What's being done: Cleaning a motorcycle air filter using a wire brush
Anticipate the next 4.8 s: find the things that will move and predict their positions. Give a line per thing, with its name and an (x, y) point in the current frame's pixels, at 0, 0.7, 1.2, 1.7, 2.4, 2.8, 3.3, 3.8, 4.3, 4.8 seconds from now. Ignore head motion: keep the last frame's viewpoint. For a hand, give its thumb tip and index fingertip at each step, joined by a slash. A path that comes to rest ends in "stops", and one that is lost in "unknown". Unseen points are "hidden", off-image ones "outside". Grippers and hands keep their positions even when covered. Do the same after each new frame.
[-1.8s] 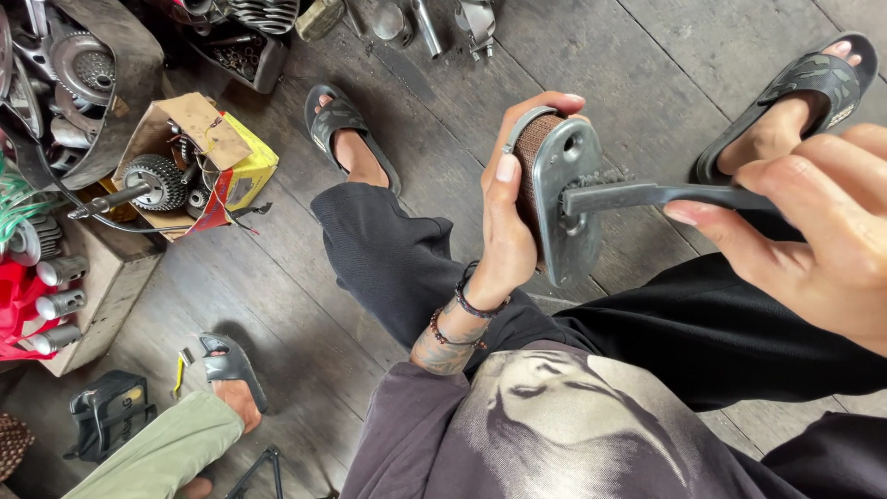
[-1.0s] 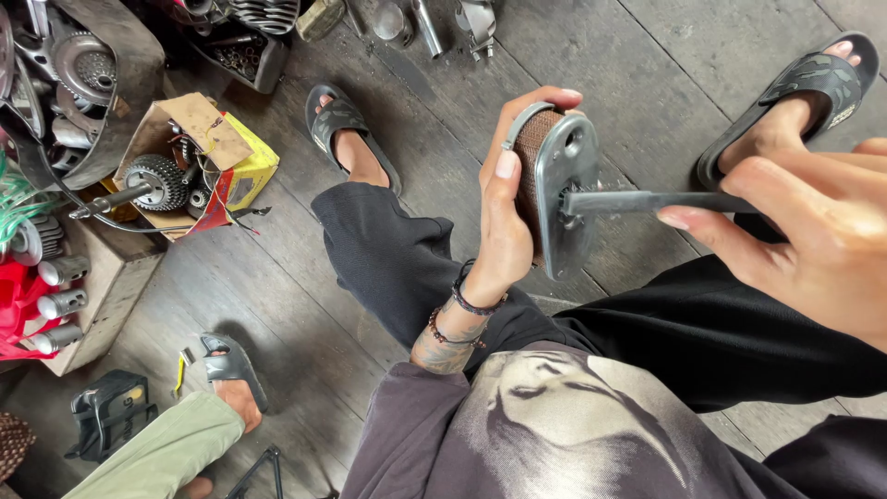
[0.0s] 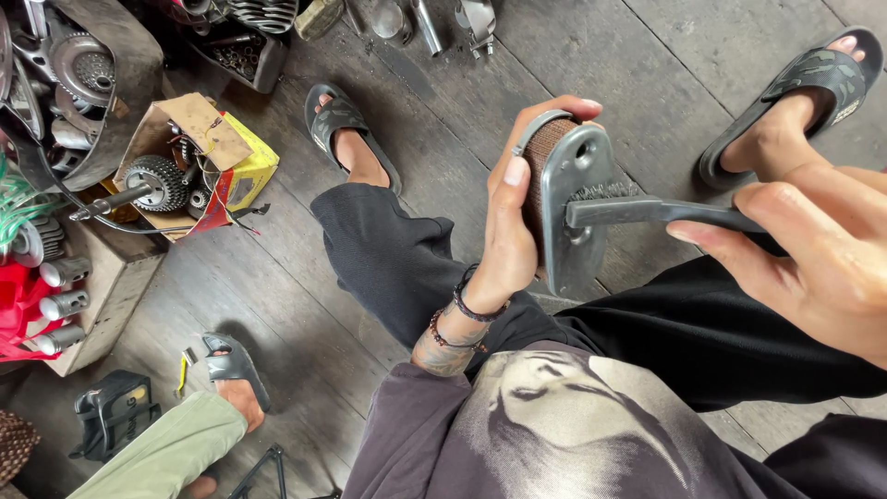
oval metal air filter: (565, 204) (572, 198) (573, 202) (550, 190) (554, 199) (552, 194) (539, 190) (551, 187) (547, 190) (560, 207)
black-handled wire brush: (676, 211) (675, 209) (686, 186) (640, 216) (642, 240) (643, 225) (638, 233) (645, 217) (649, 198) (710, 127)
left hand: (517, 158)/(582, 115) (531, 144)/(598, 114) (530, 145)/(601, 117) (496, 160)/(553, 102) (487, 179)/(552, 111) (483, 181)/(541, 112) (469, 181)/(521, 107) (481, 175)/(536, 104) (478, 174)/(532, 106) (498, 149)/(578, 111)
right hand: (684, 221)/(763, 212) (685, 223)/(755, 226) (690, 201)/(735, 178) (648, 217)/(697, 233) (645, 244)/(681, 254) (645, 233)/(675, 245) (646, 237)/(691, 256) (646, 229)/(677, 238) (647, 199)/(690, 215) (738, 127)/(725, 109)

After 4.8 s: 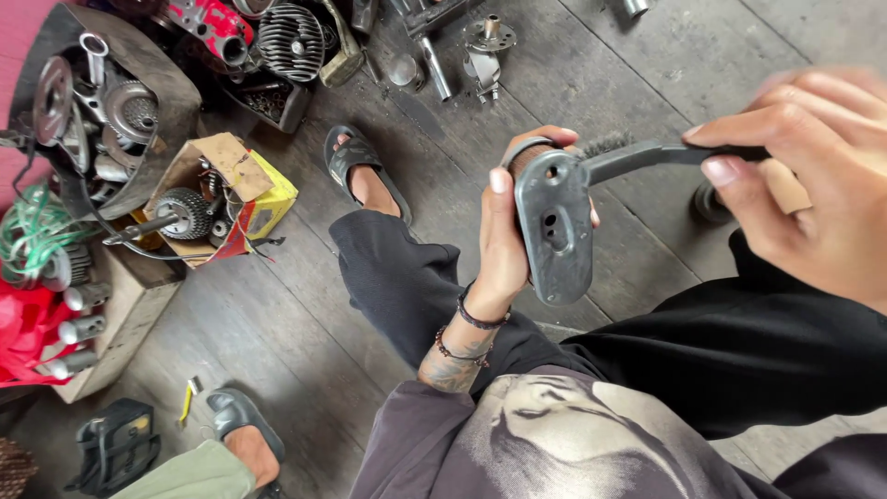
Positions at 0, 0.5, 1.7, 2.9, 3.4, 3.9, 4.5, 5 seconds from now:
oval metal air filter: (553, 223) (562, 220) (570, 223) (562, 223) (554, 208) (553, 210) (546, 203) (558, 210)
black-handled wire brush: (679, 152) (689, 151) (656, 185) (668, 189) (637, 218) (647, 194) (651, 221) (651, 210)
left hand: (497, 173)/(566, 142) (517, 185)/(583, 148) (529, 187)/(598, 154) (513, 179)/(590, 149) (505, 147)/(575, 132) (503, 163)/(567, 137) (489, 168)/(554, 131) (504, 169)/(573, 139)
right hand: (702, 152)/(692, 138) (702, 161)/(723, 134) (663, 178)/(688, 161) (672, 185)/(699, 169) (624, 217)/(654, 200) (658, 198)/(684, 170) (660, 229)/(683, 201) (659, 217)/(688, 194)

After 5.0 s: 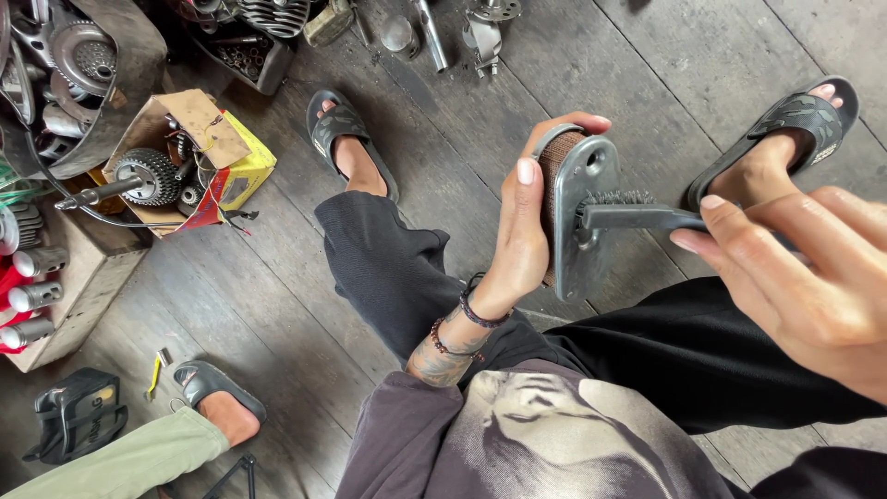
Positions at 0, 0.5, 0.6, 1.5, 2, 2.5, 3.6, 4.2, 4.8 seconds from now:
oval metal air filter: (578, 212) (579, 209) (581, 209) (582, 210) (585, 216) (601, 213) (548, 131) (590, 137) (617, 152)
black-handled wire brush: (676, 218) (673, 219) (673, 233) (679, 218) (824, 118) (697, 117) (814, 91) (721, 210) (717, 230)
left hand: (525, 163)/(599, 132) (520, 165)/(587, 127) (529, 165)/(595, 130) (544, 163)/(597, 125) (574, 170)/(593, 85) (583, 149)/(640, 107) (484, 141)/(587, 130) (527, 142)/(610, 162) (547, 155)/(563, 204)
right hand: (684, 227)/(719, 205) (676, 235)/(707, 208) (684, 242)/(714, 221) (691, 228)/(727, 216) (825, 173)/(825, 114) (659, 159)/(656, 146) (847, 167)/(844, 167) (829, 218)/(791, 198) (784, 224)/(751, 216)

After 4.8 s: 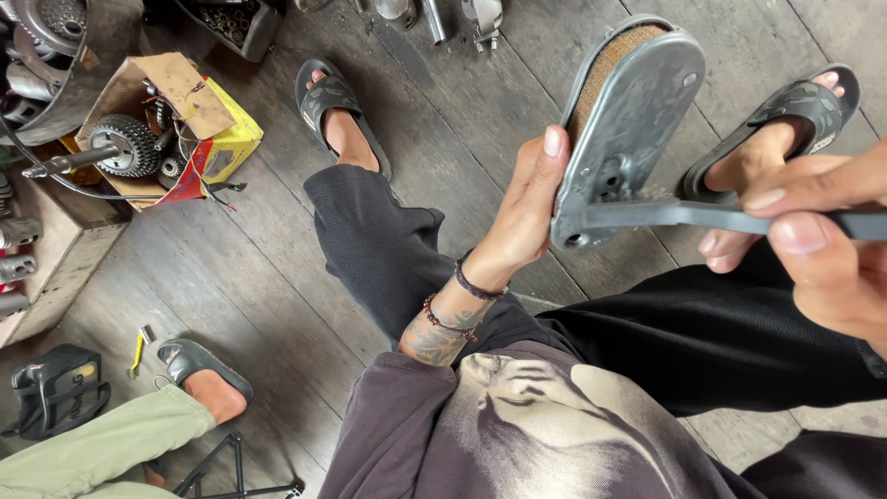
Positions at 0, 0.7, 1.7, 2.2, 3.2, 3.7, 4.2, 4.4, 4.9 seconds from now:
oval metal air filter: (625, 133) (609, 127) (608, 135) (608, 139) (601, 124) (599, 132) (622, 144) stops
black-handled wire brush: (728, 218) (726, 236) (734, 231) (748, 222) (805, 174) (820, 169) (787, 225) (791, 176) (797, 223)
left hand: (553, 134)/(565, 188) (542, 138)/(580, 187) (545, 130)/(580, 185) (543, 131)/(604, 169) (552, 108)/(592, 152) (549, 117)/(603, 156) (566, 129)/(577, 183) (571, 127)/(630, 176) (575, 133)/(612, 177)
right hand: (799, 214)/(764, 204) (811, 255)/(745, 229) (787, 240)/(722, 220) (771, 213)/(722, 210) (842, 167)/(781, 169) (886, 160)/(823, 161) (876, 216)/(811, 208) outside/(861, 150) (869, 203)/(853, 213)

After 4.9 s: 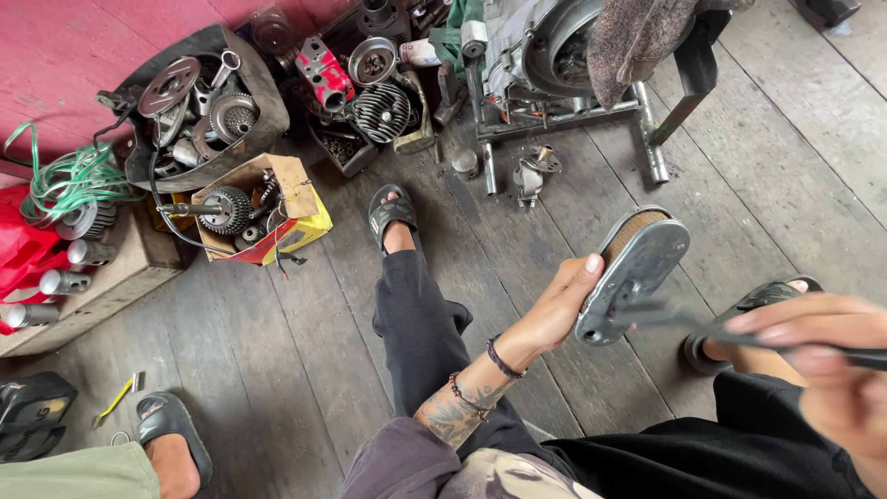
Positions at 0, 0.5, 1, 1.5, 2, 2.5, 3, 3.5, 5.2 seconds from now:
oval metal air filter: (632, 276) (625, 265) (610, 260) (616, 259) (627, 261) (629, 266) stops
black-handled wire brush: (748, 337) (734, 315) (741, 307) (732, 320) (731, 334) (730, 329) (733, 335) (742, 326) hidden
left hand: (598, 259)/(622, 299) (589, 256)/(610, 299) (571, 258)/(606, 293) (574, 266)/(589, 294) (585, 268)/(596, 294) (586, 270)/(593, 299) (587, 277)/(602, 299) (593, 283)/(618, 299) (585, 275)/(599, 304)
right hand: (789, 325)/(784, 336) (752, 301)/(748, 305) (808, 293)/(772, 299) (808, 291)/(770, 305) (818, 326)/(785, 328) (796, 304)/(762, 323) (819, 329)/(784, 327) (832, 302)/(791, 306) unknown

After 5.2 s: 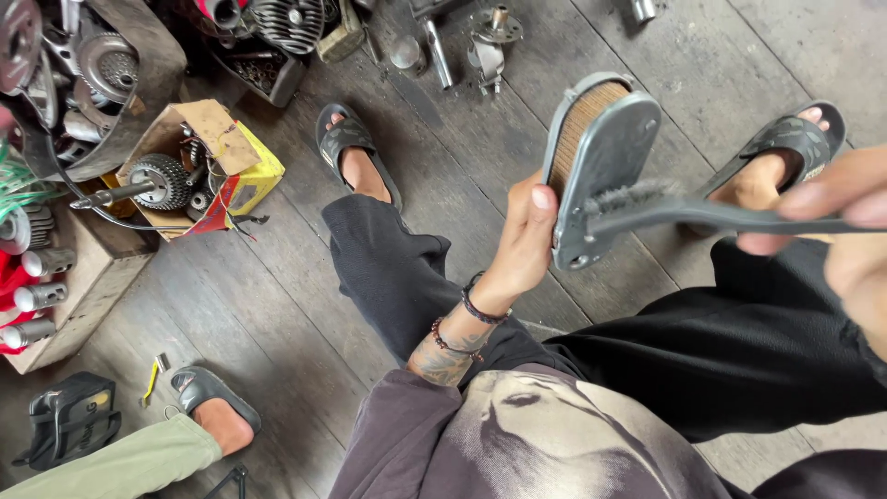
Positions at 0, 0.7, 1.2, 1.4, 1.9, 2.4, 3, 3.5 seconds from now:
oval metal air filter: (601, 172) (602, 165) (604, 169) (611, 174) (611, 172) (574, 154) (522, 133) (541, 146)
black-handled wire brush: hidden (731, 213) (723, 231) (726, 212) (728, 210) (705, 246) (810, 2) (807, 103)
left hand: (540, 194)/(567, 218) (541, 176)/(569, 220) (546, 174)/(578, 222) (551, 176)/(588, 222) (547, 175)/(579, 219) (517, 153)/(604, 165) (470, 129)/(565, 135) (488, 146)/(579, 149)

